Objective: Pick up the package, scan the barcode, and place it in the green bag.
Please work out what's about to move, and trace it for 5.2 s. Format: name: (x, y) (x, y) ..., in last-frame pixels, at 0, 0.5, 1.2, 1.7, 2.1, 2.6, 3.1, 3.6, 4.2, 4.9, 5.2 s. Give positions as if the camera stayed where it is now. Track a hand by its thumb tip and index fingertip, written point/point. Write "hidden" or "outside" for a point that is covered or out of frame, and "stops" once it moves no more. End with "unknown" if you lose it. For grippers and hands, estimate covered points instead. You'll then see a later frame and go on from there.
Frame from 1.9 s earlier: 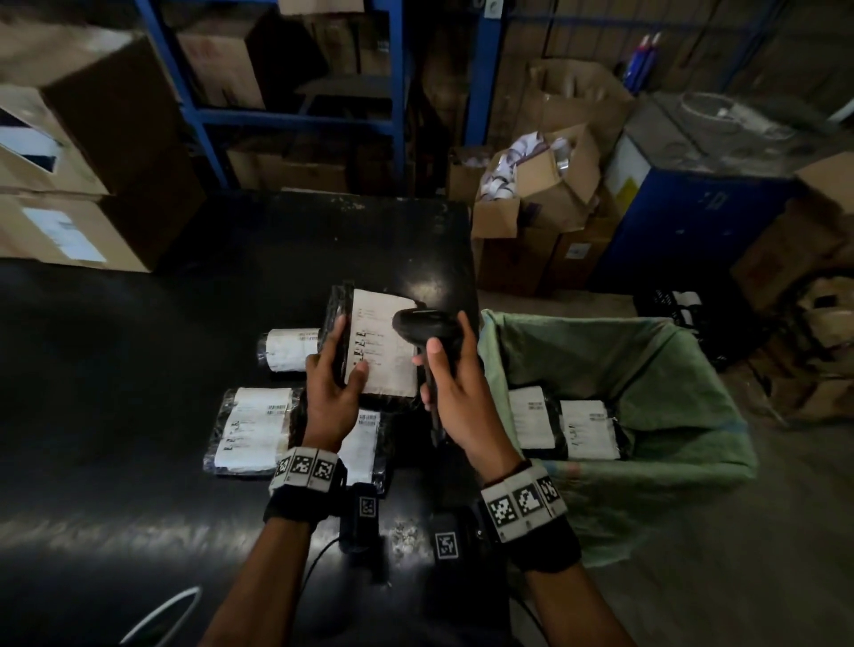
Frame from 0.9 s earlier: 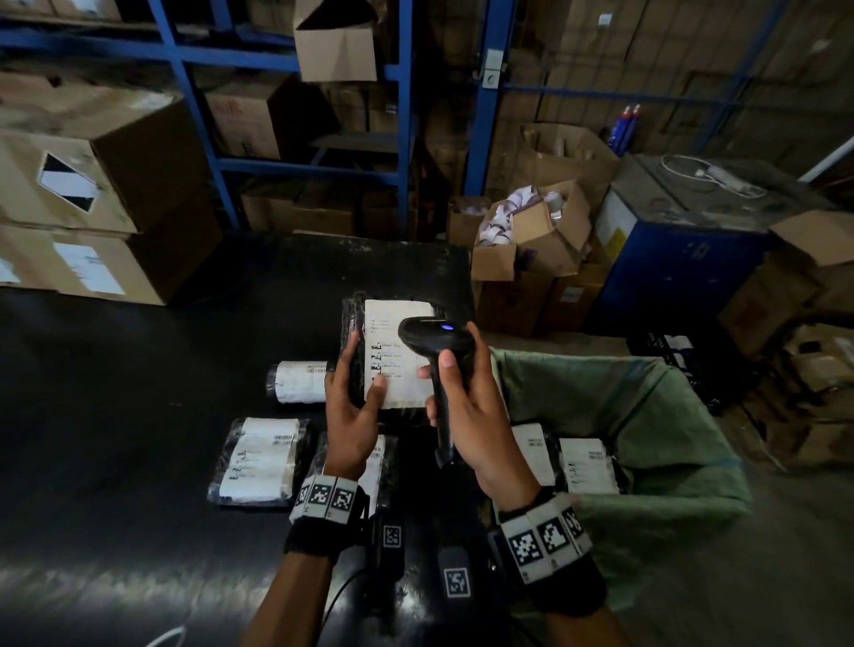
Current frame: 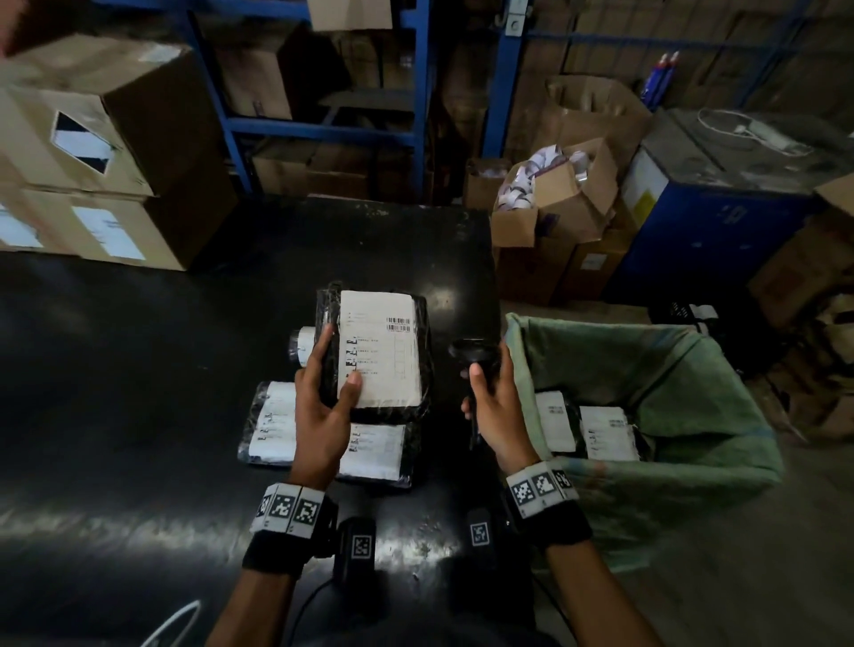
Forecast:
black handheld barcode scanner: (474, 363) (455, 427) (455, 452) stops
flat black package with white label: (375, 351) (359, 378) (385, 370) (445, 353) (558, 338) (637, 390) (615, 407) (606, 424) (614, 425) stops
flat black package with white label: (272, 423) (272, 423) (272, 423) (272, 423) (272, 423) (272, 423) (272, 423) (272, 423) (272, 423) (272, 423) (295, 421)
left hand: (360, 372)/(329, 329) (337, 403)/(309, 358) (367, 390)/(340, 345) (429, 372)/(403, 327) (545, 357)/(513, 315) (558, 383)/(531, 352) (540, 396)/(527, 359) (533, 405)/(522, 361) (518, 390)/(515, 365) (304, 432)/(292, 405) (285, 441)/(261, 404)
right hand: (473, 365)/(498, 339) (453, 430)/(477, 405) (462, 383)/(467, 351) (471, 366)/(483, 329) (591, 352)/(597, 322) (663, 384)/(656, 368) (641, 415)/(634, 397) (619, 437)/(627, 413) (591, 363)/(590, 359) (450, 455)/(458, 433) (444, 462)/(474, 427)

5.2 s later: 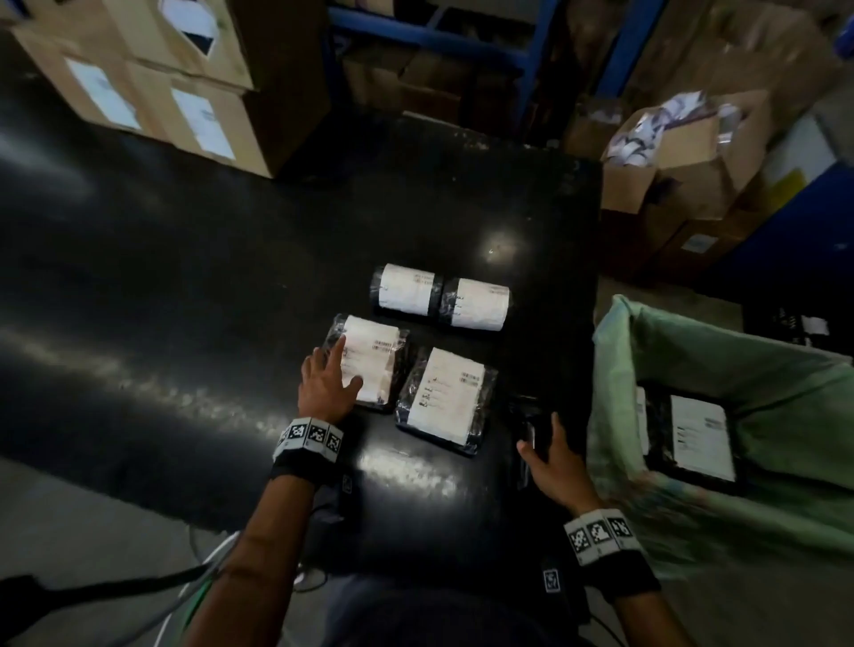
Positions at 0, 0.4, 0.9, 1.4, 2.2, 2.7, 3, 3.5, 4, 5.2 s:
black handheld barcode scanner: (528, 427) (529, 426) (530, 427) (531, 425) (537, 363) (578, 298) (610, 277) (606, 304) (588, 310) (519, 417)
flat black package with white label: (367, 360) (364, 362) (366, 362) (373, 355) (378, 321) (501, 275) (550, 269) (549, 288) (533, 294) (474, 331)
left hand: (359, 380)/(339, 338) (352, 378)/(331, 338) (354, 368)/(337, 338) (364, 367)/(353, 321) (366, 328)/(344, 289) (479, 278)/(461, 230) (536, 279)/(514, 227) (537, 297)/(508, 247) (515, 303)/(488, 255) (453, 341)/(424, 293)
right hand: (517, 441)/(554, 412) (517, 430)/(554, 405) (516, 425)/(549, 397) (521, 420)/(548, 398) (558, 364)/(577, 332) (616, 311)/(647, 256) (658, 287)/(699, 229) (661, 315)/(702, 257) (636, 322)/(673, 268) (534, 421)/(549, 396)

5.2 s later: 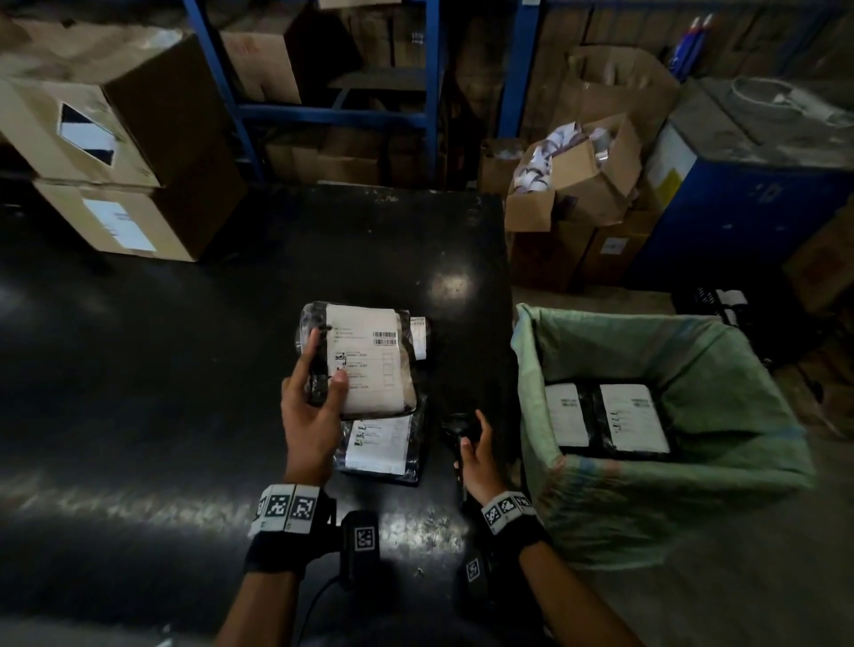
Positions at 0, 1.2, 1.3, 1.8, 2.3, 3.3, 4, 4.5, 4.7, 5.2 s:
flat black package with white label: (360, 359) (466, 354) (496, 350) (613, 363) (577, 389) (568, 404) stops
flat black package with white label: (380, 446) (380, 446) (380, 446) (380, 446) (380, 446) (380, 446) (380, 446) (379, 424) stops
left hand: (345, 372)/(314, 335) (443, 366)/(424, 320) (473, 361)/(453, 315) (557, 368)/(529, 340) (541, 390)/(533, 351) (533, 389)/(525, 363) (377, 422)/(352, 389) (368, 441)/(348, 403) stops
right hand: (463, 435)/(474, 408) (498, 367)/(509, 328) (526, 365)/(539, 326) (640, 370)/(641, 344) (593, 386)/(590, 367) (583, 367)/(585, 361) (469, 411)/(474, 390) (452, 449)/(480, 414) stops

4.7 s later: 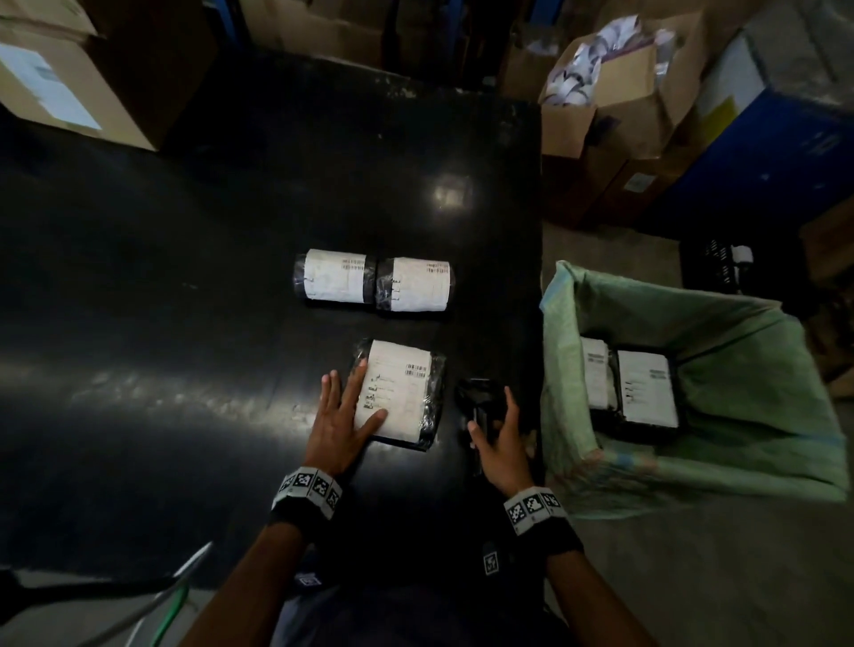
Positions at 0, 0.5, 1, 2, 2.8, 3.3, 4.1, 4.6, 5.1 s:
black handheld barcode scanner: (480, 411) (479, 408) (480, 409) (526, 333) (529, 313) (511, 315) (471, 376) (468, 398) (467, 402)
flat black package with white label: (399, 392) (398, 392) (408, 393) (452, 321) (468, 311) (448, 314) (362, 336) (399, 341) (454, 352)
left hand: (385, 408)/(359, 363) (384, 409)/(361, 365) (405, 414)/(379, 354) (436, 336)/(414, 281) (454, 329)/(427, 267) (430, 330)/(398, 269) (339, 355)/(302, 301) (371, 361)/(338, 302) (425, 368)/(400, 307)
right hand: (464, 421)/(502, 384) (468, 418)/(499, 382) (474, 423)/(504, 383) (563, 364)/(602, 307) (579, 360)/(626, 284) (557, 359)/(595, 287) (479, 388)/(499, 355) (496, 382)/(506, 348) (501, 358)/(507, 310)

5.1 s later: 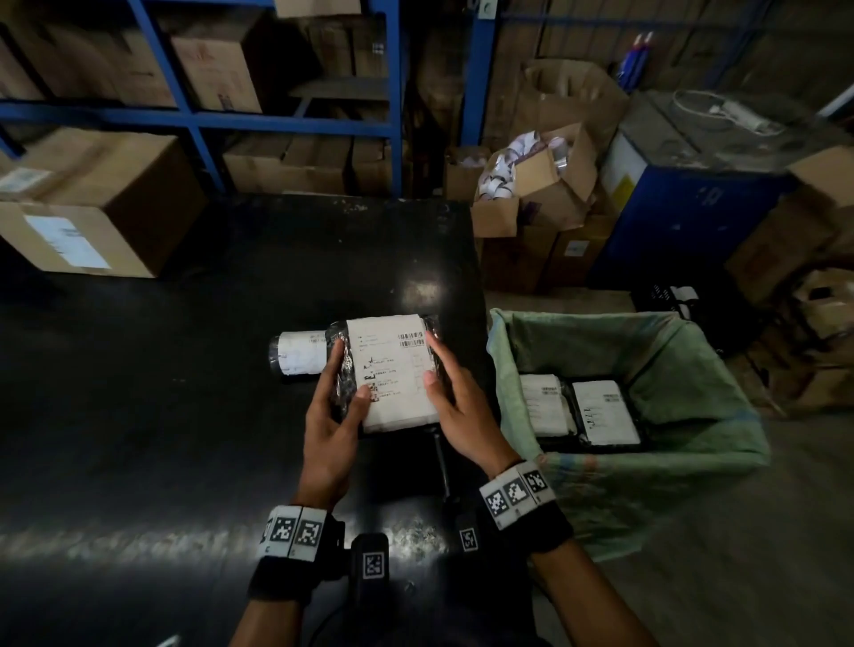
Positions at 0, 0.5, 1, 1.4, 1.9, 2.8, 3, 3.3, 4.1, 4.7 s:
flat black package with white label: (387, 372) (478, 365) (610, 376) (618, 390) (604, 394) (610, 401) stops
left hand: (367, 390)/(341, 344) (460, 375)/(439, 329) (541, 385)/(515, 347) (531, 400)/(511, 358) (536, 398)/(514, 359) (485, 400)/(478, 386) (416, 390)/(410, 379) (321, 387)/(310, 368) (295, 331)/(279, 319) (297, 346)/(282, 341)
right hand: (427, 373)/(426, 335) (511, 370)/(515, 335) (642, 371)/(635, 347) (639, 380)/(631, 364) (628, 396)/(624, 376) (569, 349)/(567, 338) (508, 368)/(504, 348) (445, 422)/(452, 400) (438, 424)/(452, 400) (428, 422)/(447, 401)

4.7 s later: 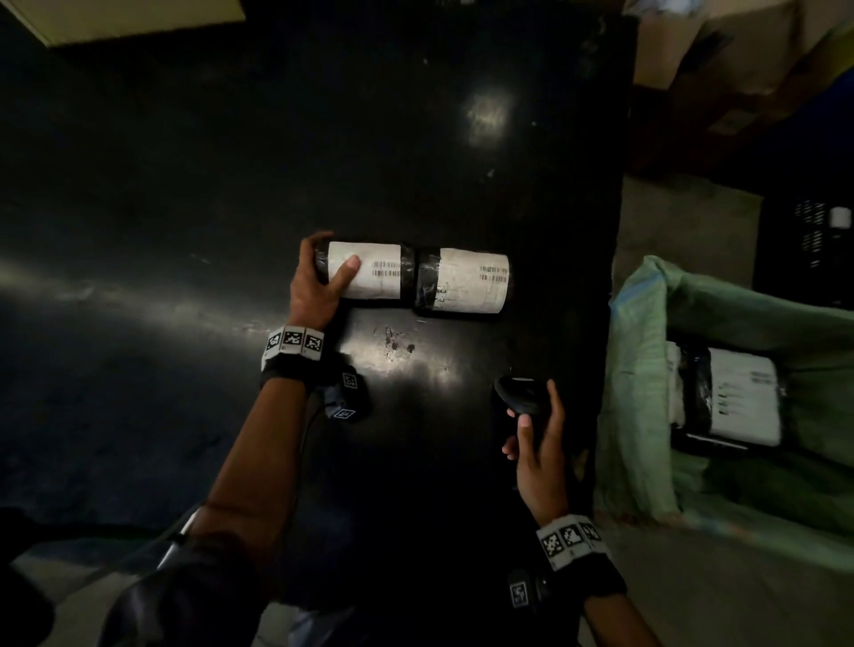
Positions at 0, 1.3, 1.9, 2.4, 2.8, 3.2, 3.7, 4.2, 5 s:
black handheld barcode scanner: (523, 406) (596, 421) (616, 420) (604, 418) (590, 409) (526, 406) (510, 423) stops
cylindrical black package with white label: (364, 271) (463, 342) (508, 347) (501, 350) (471, 355) (412, 376) (445, 399) (552, 430) (749, 357)
left hand: (359, 259)/(335, 239) (442, 337)/(410, 308) (487, 352)/(466, 321) (481, 355)/(463, 324) (444, 361)/(426, 333) (392, 387)/(363, 355) (410, 394)/(409, 379) (521, 418)/(523, 388) (704, 409)/(664, 350)
right hand: (525, 414)/(550, 383) (670, 527)/(731, 462) (716, 541)/(772, 464) (700, 539)/(754, 463) (653, 496)/(697, 442) (551, 446)/(570, 407) (549, 439)/(561, 405) (615, 450)/(622, 395) (816, 355)/(809, 337)

